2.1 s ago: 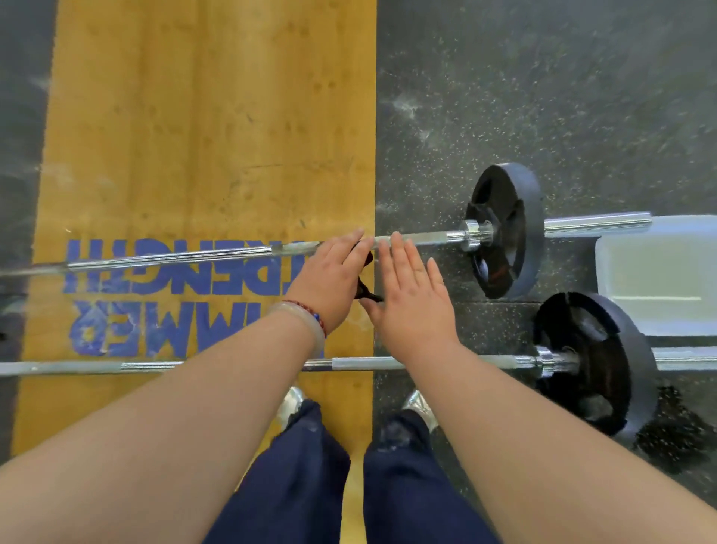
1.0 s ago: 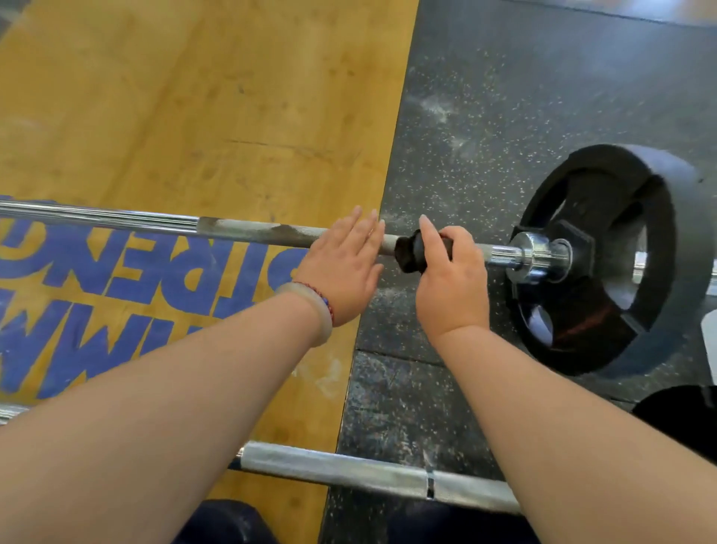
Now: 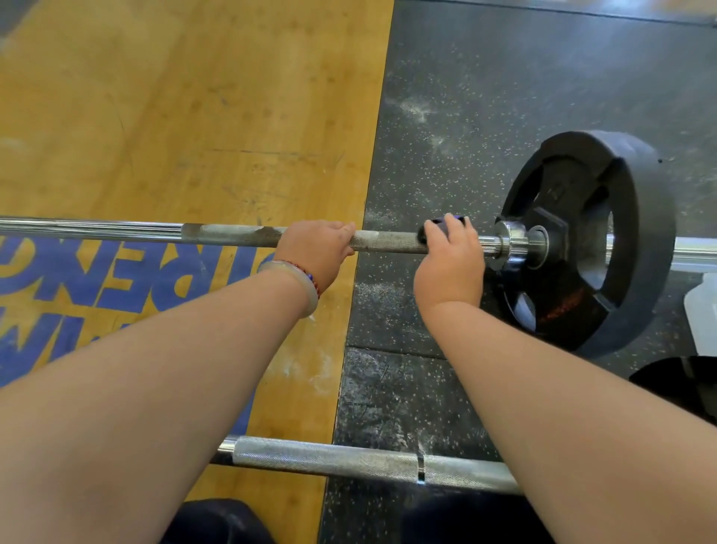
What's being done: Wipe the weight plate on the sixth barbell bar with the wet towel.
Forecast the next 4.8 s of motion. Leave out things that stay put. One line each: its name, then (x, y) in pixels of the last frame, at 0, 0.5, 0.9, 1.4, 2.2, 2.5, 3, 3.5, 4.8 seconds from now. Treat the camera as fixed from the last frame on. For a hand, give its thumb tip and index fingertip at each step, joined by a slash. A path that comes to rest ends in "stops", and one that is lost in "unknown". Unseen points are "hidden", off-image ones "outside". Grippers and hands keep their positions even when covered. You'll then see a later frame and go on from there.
black and blue towel: (437, 229) (445, 235) (433, 233) (405, 258) (403, 334) (390, 332) (417, 341) (443, 308) (374, 352)
barbell with black weight plate: (347, 239) (357, 242) (349, 245) (344, 250) (342, 300) (340, 302) (349, 301) stops
left hand: (352, 235)/(351, 214) (339, 245)/(342, 236) (361, 244)/(342, 240) (363, 250)/(344, 251) (356, 310)/(338, 301) (357, 311)/(341, 298) (361, 304)/(345, 293) (360, 307)/(340, 302) (359, 303)/(341, 293)
right hand: (439, 249)/(430, 217) (449, 270)/(441, 212) (425, 249)/(423, 247) (413, 263)/(416, 226) (434, 300)/(420, 306) (407, 309)/(398, 309) (464, 306)/(453, 307) (454, 322)/(443, 302) (406, 321)/(400, 301)

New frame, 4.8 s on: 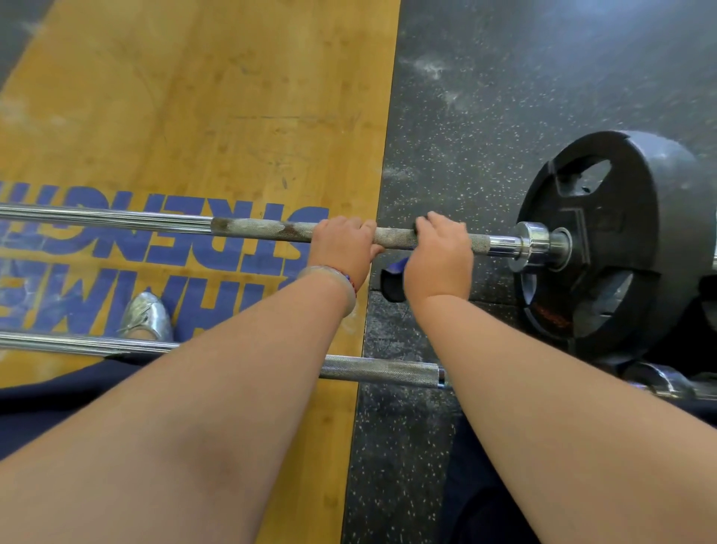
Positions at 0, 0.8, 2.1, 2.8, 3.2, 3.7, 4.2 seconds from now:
black and blue towel: (395, 278) (409, 225) (421, 243) (407, 223) (431, 234) (411, 215) (405, 218)
barbell with black weight plate: (370, 237) (369, 236) (371, 223) (373, 220) (372, 219) (370, 214) (370, 213)
left hand: (381, 236)/(365, 229) (381, 235)/(364, 230) (382, 219)/(358, 220) (377, 234)/(371, 203) (378, 221)/(369, 211) (378, 218)/(381, 186) (378, 225)/(373, 200)
right hand: (424, 248)/(418, 232) (415, 261)/(408, 230) (446, 227)/(441, 211) (413, 249)/(403, 229) (430, 208)/(435, 219) (409, 237)/(402, 216) (413, 226)/(414, 187)

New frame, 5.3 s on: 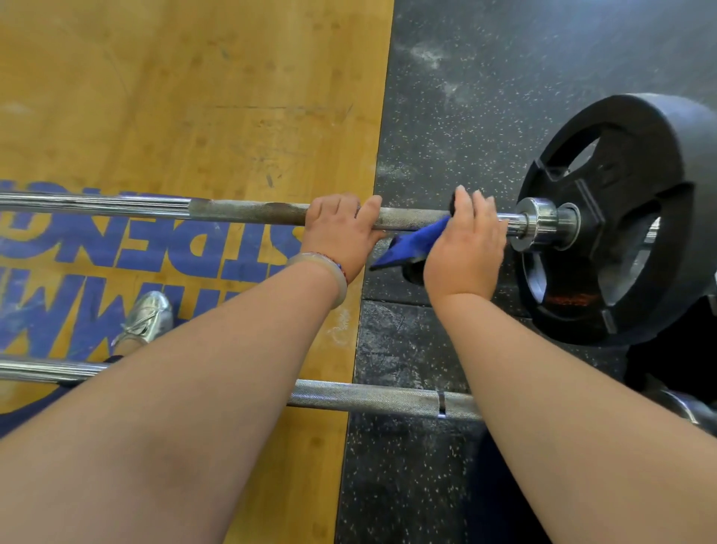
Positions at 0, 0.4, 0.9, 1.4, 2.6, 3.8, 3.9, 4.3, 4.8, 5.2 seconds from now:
black and blue towel: (414, 246) (406, 251) (390, 259) (398, 252) (413, 201) (413, 200) (399, 240) (432, 193) (428, 217) (409, 215)
left hand: (380, 225)/(374, 190) (383, 224)/(373, 194) (379, 220)/(370, 194) (382, 221)/(370, 198) (382, 214)/(369, 201) (386, 207)/(365, 207) stops
right hand: (454, 221)/(463, 187) (444, 230)/(438, 190) (425, 229)/(420, 190) (415, 233)/(405, 197) (403, 216)/(399, 199) (403, 213)/(400, 197) (411, 209)/(411, 194) (463, 141)/(468, 123) (437, 198)/(435, 175) (424, 213)/(419, 191)

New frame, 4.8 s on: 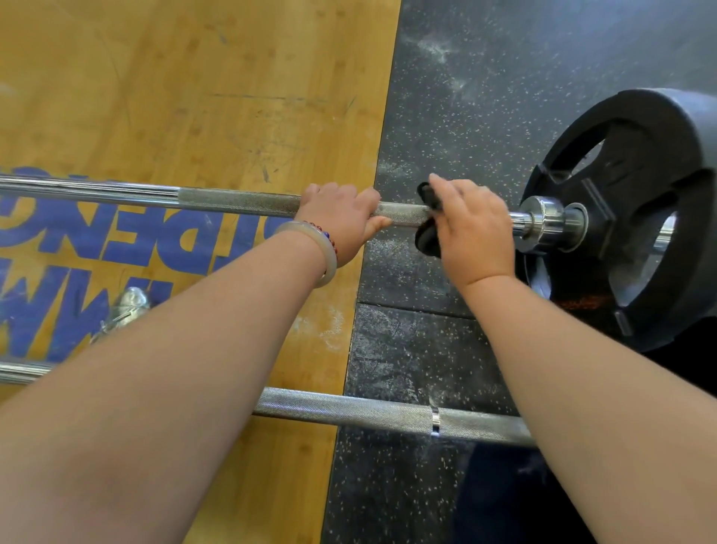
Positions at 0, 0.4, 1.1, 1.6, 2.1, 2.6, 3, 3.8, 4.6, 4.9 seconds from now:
black and blue towel: (429, 222) (409, 219) (446, 216) (446, 215) (401, 215) (389, 220) (381, 214) (366, 210) (389, 220) (395, 227)
barbell with black weight plate: (358, 211) (359, 210) (357, 212) (356, 211) (354, 210) (351, 212) (347, 209) stops
left hand: (386, 208)/(363, 208) (385, 211)/(364, 209) (386, 210)/(365, 206) (385, 211)/(367, 204) (360, 215)/(340, 205) (359, 219)/(345, 193) (347, 209)/(330, 205) (337, 213)/(326, 205) (334, 224)/(324, 208) (346, 206)/(333, 198)
right hand: (440, 203)/(439, 178) (426, 218)/(421, 194) (461, 215)/(464, 194) (445, 245)/(450, 197) (410, 240)/(401, 195) (400, 227)/(390, 199) (392, 234)/(381, 202) (378, 232)/(360, 184) (406, 253)/(376, 208) (426, 261)/(387, 218)

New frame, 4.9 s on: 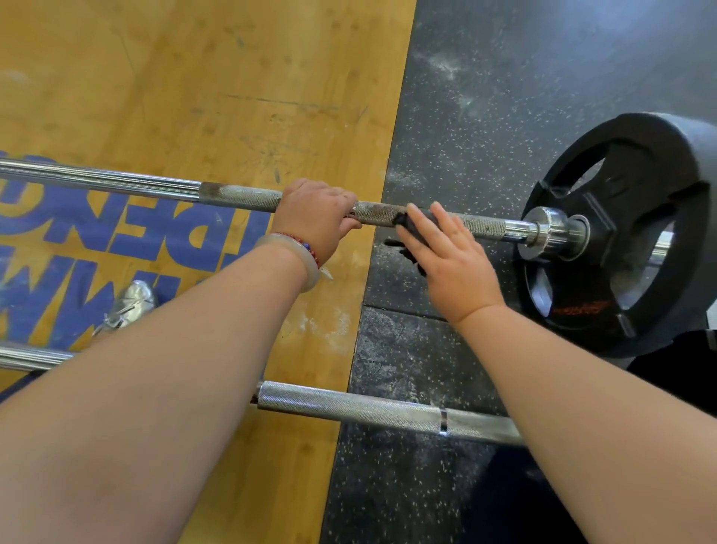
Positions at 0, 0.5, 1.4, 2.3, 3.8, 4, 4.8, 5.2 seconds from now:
black and blue towel: (408, 232) (414, 224) (414, 222) (380, 221) (397, 233) (388, 210) (428, 254) (414, 256)
left hand: (363, 210)/(349, 201) (362, 210)/(343, 207) (345, 222)/(349, 190) (341, 200)/(338, 199) (346, 216)/(338, 208) (342, 221)/(336, 210) (343, 209)/(339, 211) (337, 210)/(338, 211)
right hand: (435, 266)/(402, 223) (434, 264)/(403, 217) (430, 263)/(398, 220) (405, 252)/(371, 215) (413, 198)/(418, 209) (383, 221)/(396, 200) (376, 233)/(372, 206) (362, 224)/(360, 189)

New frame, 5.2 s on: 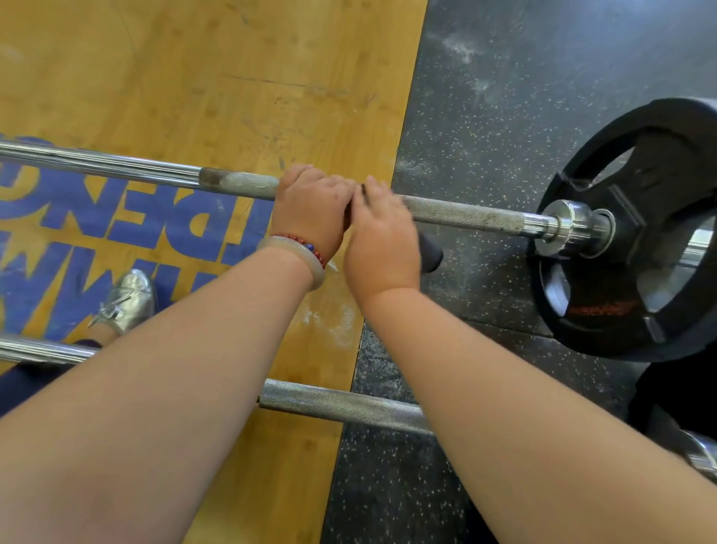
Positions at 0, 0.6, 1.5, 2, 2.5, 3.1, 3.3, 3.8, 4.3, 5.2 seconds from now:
black and blue towel: (426, 251) (376, 226) (366, 216) (397, 197) (374, 207) (401, 238) (367, 209) (410, 209) (398, 216) (420, 228)
left hand: (345, 201)/(346, 201) (348, 206)/(345, 201) (348, 204)/(347, 203) (344, 211)/(342, 204) (368, 198)/(352, 199) (363, 206)/(355, 197) (354, 211)/(350, 204) (358, 206)/(349, 196) (355, 210)/(349, 201) (351, 207)/(347, 181)
right hand: (372, 216)/(370, 178) (389, 225)/(383, 202) (377, 241)/(367, 219) (409, 221)/(401, 193) (384, 200)/(377, 181) (441, 194)/(438, 201) (373, 201)/(367, 180) (463, 131)/(455, 123) (403, 216)/(408, 186) (452, 184)/(452, 189)

